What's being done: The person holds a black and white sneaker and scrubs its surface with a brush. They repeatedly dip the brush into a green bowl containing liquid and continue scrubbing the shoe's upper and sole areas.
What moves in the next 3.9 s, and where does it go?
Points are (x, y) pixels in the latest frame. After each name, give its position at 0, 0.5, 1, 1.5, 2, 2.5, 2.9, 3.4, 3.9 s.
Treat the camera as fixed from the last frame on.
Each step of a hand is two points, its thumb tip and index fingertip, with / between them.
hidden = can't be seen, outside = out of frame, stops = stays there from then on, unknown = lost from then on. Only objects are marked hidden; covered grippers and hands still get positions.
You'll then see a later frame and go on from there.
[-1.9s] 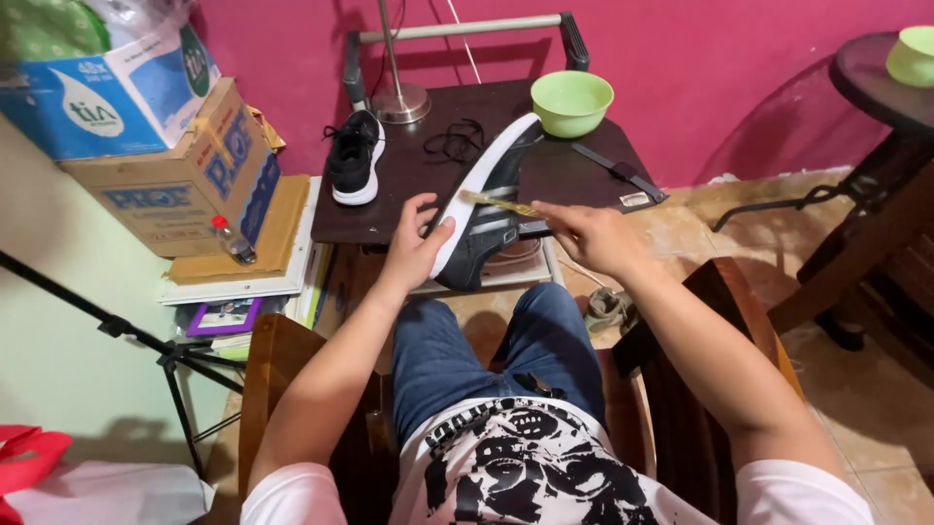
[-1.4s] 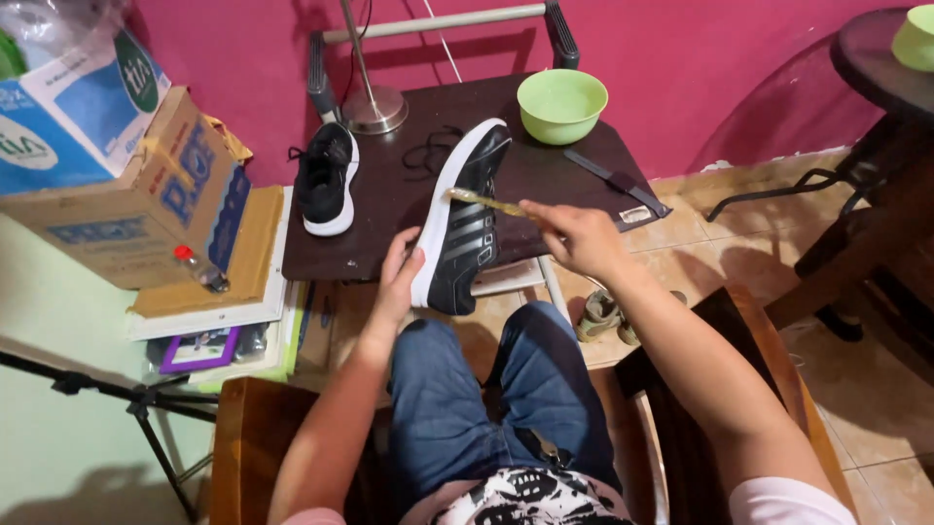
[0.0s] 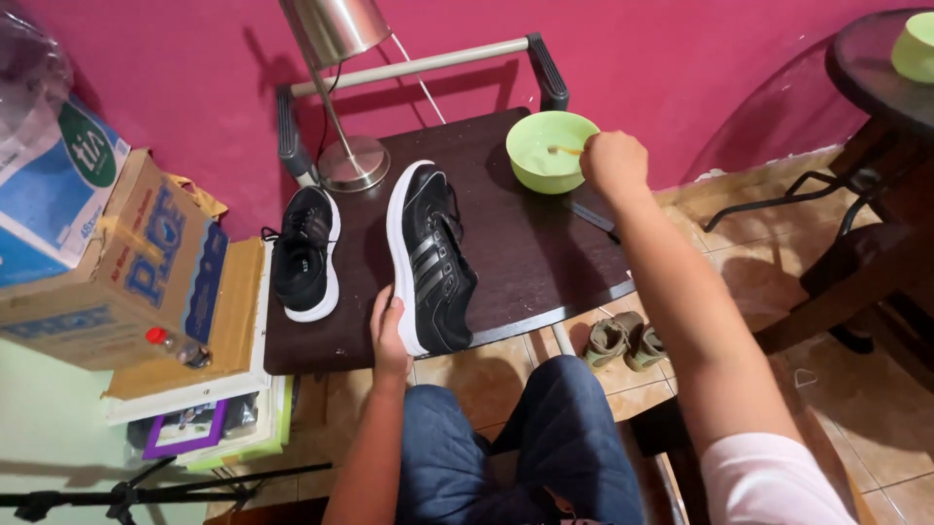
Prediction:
black sneaker with white sole and silver stripes: (430, 261) (431, 261) (421, 262) (407, 280) (417, 299) (423, 357) (436, 402) (438, 399) (449, 423)
yellow toothbrush: (574, 152) (587, 119) (584, 147) (600, 138) (497, 232) (466, 336) (493, 353) (510, 389) (521, 388)
left hand: (398, 297)/(402, 281) (397, 296)/(401, 279) (403, 307)/(391, 283) (401, 332)/(386, 305) (404, 364)/(379, 327) (391, 435)/(382, 387) (399, 471)/(393, 414) (409, 485)/(389, 431) (432, 498)/(402, 440)
right hand: (589, 155)/(590, 155) (595, 132)/(599, 121) (598, 165)/(596, 151) (608, 177)/(611, 152) (535, 254)/(513, 233) (513, 340)/(491, 331) (542, 368)/(521, 359) (567, 391)/(549, 385) (577, 390)/(558, 385)

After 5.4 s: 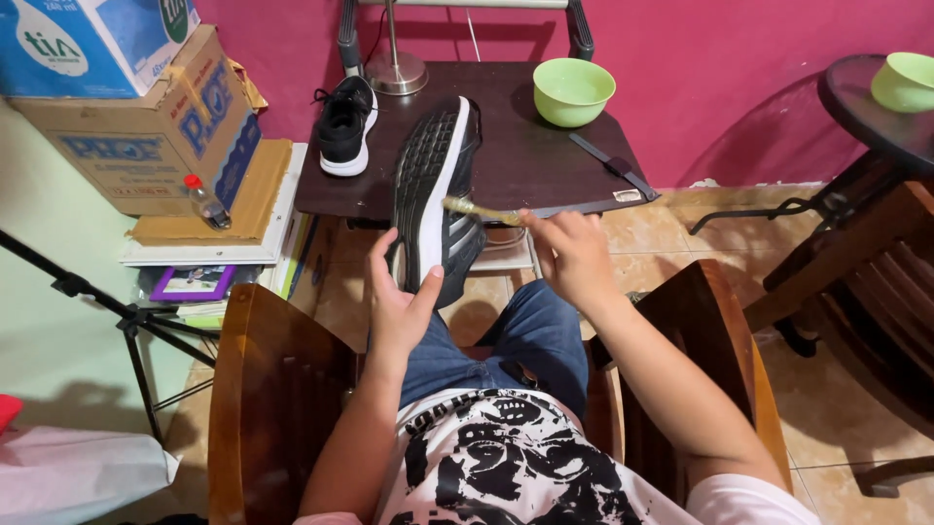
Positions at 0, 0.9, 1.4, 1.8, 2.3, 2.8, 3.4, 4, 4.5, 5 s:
black sneaker with white sole and silver stripes: (438, 201) (449, 210) (446, 210) (448, 212) (443, 210) (457, 219) (450, 211) (447, 213) (451, 225) (444, 222)
yellow toothbrush: (492, 214) (488, 209) (488, 216) (489, 211) (495, 203) (500, 208) (479, 240) (505, 218) (510, 198) (505, 199)
left hand: (443, 271)/(394, 230) (446, 272)/(405, 231) (447, 276)/(405, 233) (449, 277)/(405, 236) (440, 275)/(397, 235) (442, 274)/(412, 238) (434, 268)/(402, 234) (408, 277)/(396, 241) (402, 279)/(402, 242) (393, 274)/(399, 230)
right hand: (539, 235)/(523, 222) (543, 219)/(523, 210) (542, 226)/(521, 218) (538, 229)/(520, 220) (537, 234)/(524, 217) (547, 233)/(531, 221) (531, 248)/(516, 242) (550, 238)/(535, 222) (553, 224)/(540, 214) (546, 231)/(533, 213)

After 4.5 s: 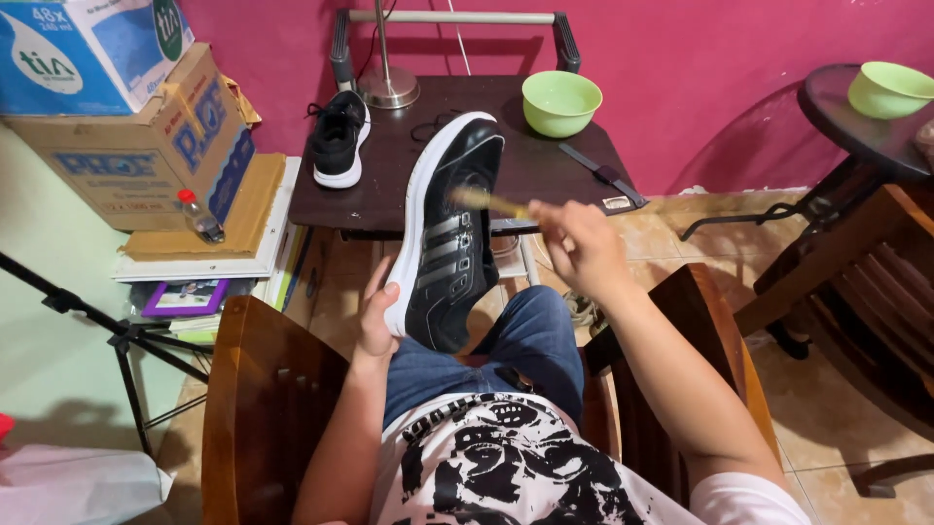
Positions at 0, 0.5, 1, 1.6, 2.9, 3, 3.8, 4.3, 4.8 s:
black sneaker with white sole and silver stripes: (445, 233) (437, 230) (441, 226) (432, 213) (427, 215) (427, 211) (438, 225) stops
yellow toothbrush: (502, 206) (497, 206) (475, 252) (495, 210) (492, 211) (482, 234) (487, 232) (494, 216) (501, 204)
left hand: (397, 286)/(397, 251) (388, 282)/(394, 239) (396, 290)/(390, 254) (407, 275)/(379, 240) (418, 275)/(382, 244) (413, 274)/(379, 244) (393, 282)/(390, 252) (394, 281)/(396, 247) (391, 283)/(389, 255)
right hand: (544, 229)/(532, 220) (537, 237)/(525, 219) (527, 253)/(511, 244) (545, 229)/(530, 216) (532, 238)/(520, 222) (519, 254)/(509, 245) (534, 241)/(519, 227) (542, 230)/(526, 216) (552, 220)/(536, 205)

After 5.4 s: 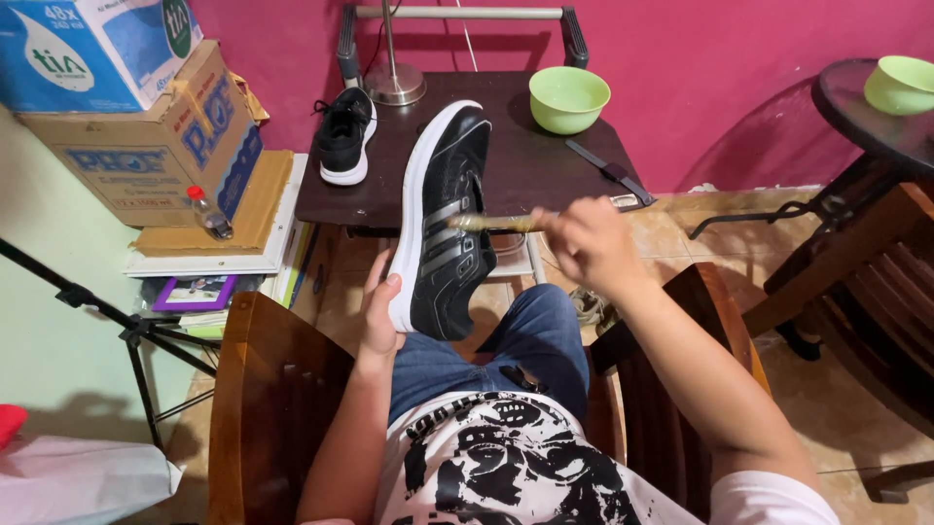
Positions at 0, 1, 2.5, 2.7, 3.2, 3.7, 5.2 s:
black sneaker with white sole and silver stripes: (444, 223) (440, 211) (444, 214) (445, 218) (448, 224) (442, 216) (458, 235)
yellow toothbrush: (499, 223) (491, 220) (484, 209) (481, 221) (461, 251) (488, 231) (512, 228)
left hand: (398, 276)/(397, 245) (428, 273)/(395, 243) (432, 271)/(402, 244) (435, 274)/(404, 245) (439, 274)/(410, 248) (426, 271)/(400, 246) (408, 280)/(412, 239)
right hand: (553, 231)/(538, 220) (546, 226)/(531, 221) (532, 229)/(519, 220) (528, 236)/(512, 228) (513, 258)/(494, 251) (532, 246)/(520, 235) (562, 235)/(549, 228)

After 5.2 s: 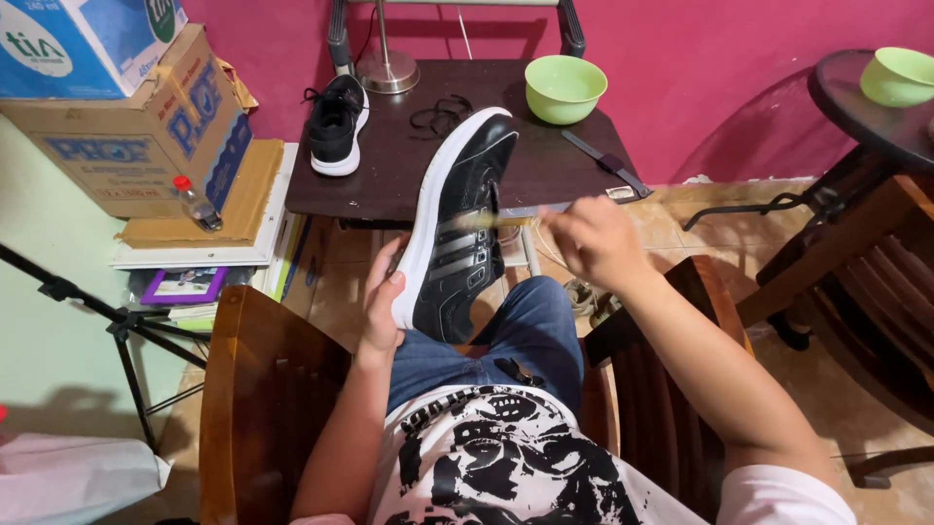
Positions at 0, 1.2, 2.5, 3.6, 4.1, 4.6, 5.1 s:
black sneaker with white sole and silver stripes: (452, 227) (452, 229) (461, 234) (440, 208) (453, 203) (452, 203) (452, 210)
yellow toothbrush: (506, 220) (508, 214) (518, 242) (515, 225) stops
left hand: (401, 273)/(406, 231) (403, 272)/(409, 234) (407, 272)/(417, 236) (411, 266)/(392, 235) (443, 280)/(404, 235) stops
right hand: (557, 227)/(544, 220) (549, 226)/(538, 220) (560, 246)/(548, 240) (560, 238)/(551, 229) stops

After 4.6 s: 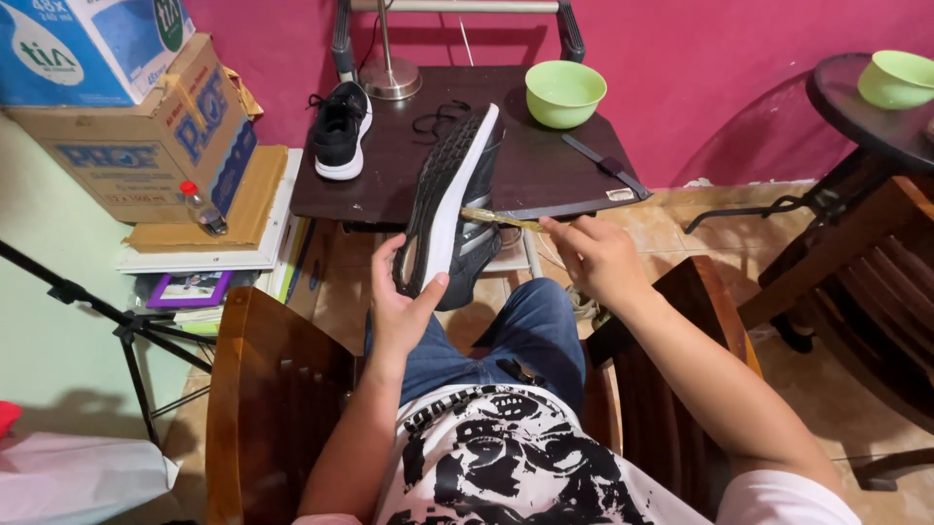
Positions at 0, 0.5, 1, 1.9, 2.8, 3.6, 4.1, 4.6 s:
black sneaker with white sole and silver stripes: (454, 206) (454, 212) (454, 207) (434, 204) (451, 209) (428, 196) stops
yellow toothbrush: (509, 220) (513, 220) (485, 213) (491, 201) (485, 214) (483, 221) (493, 211) (500, 203)
left hand: (449, 277)/(401, 236) (450, 280)/(403, 241) (444, 278)/(400, 238) (441, 279)/(394, 242) (432, 270)/(395, 239) (426, 270)/(385, 246) (427, 271)/(383, 246) (402, 277)/(373, 237)
right hand: (558, 236)/(546, 230) (560, 233)/(546, 227) (537, 229)/(518, 218) (540, 226)/(526, 217) (532, 232)/(517, 223) (539, 233)/(524, 230) (546, 230)/(530, 223) (550, 221)/(533, 211)

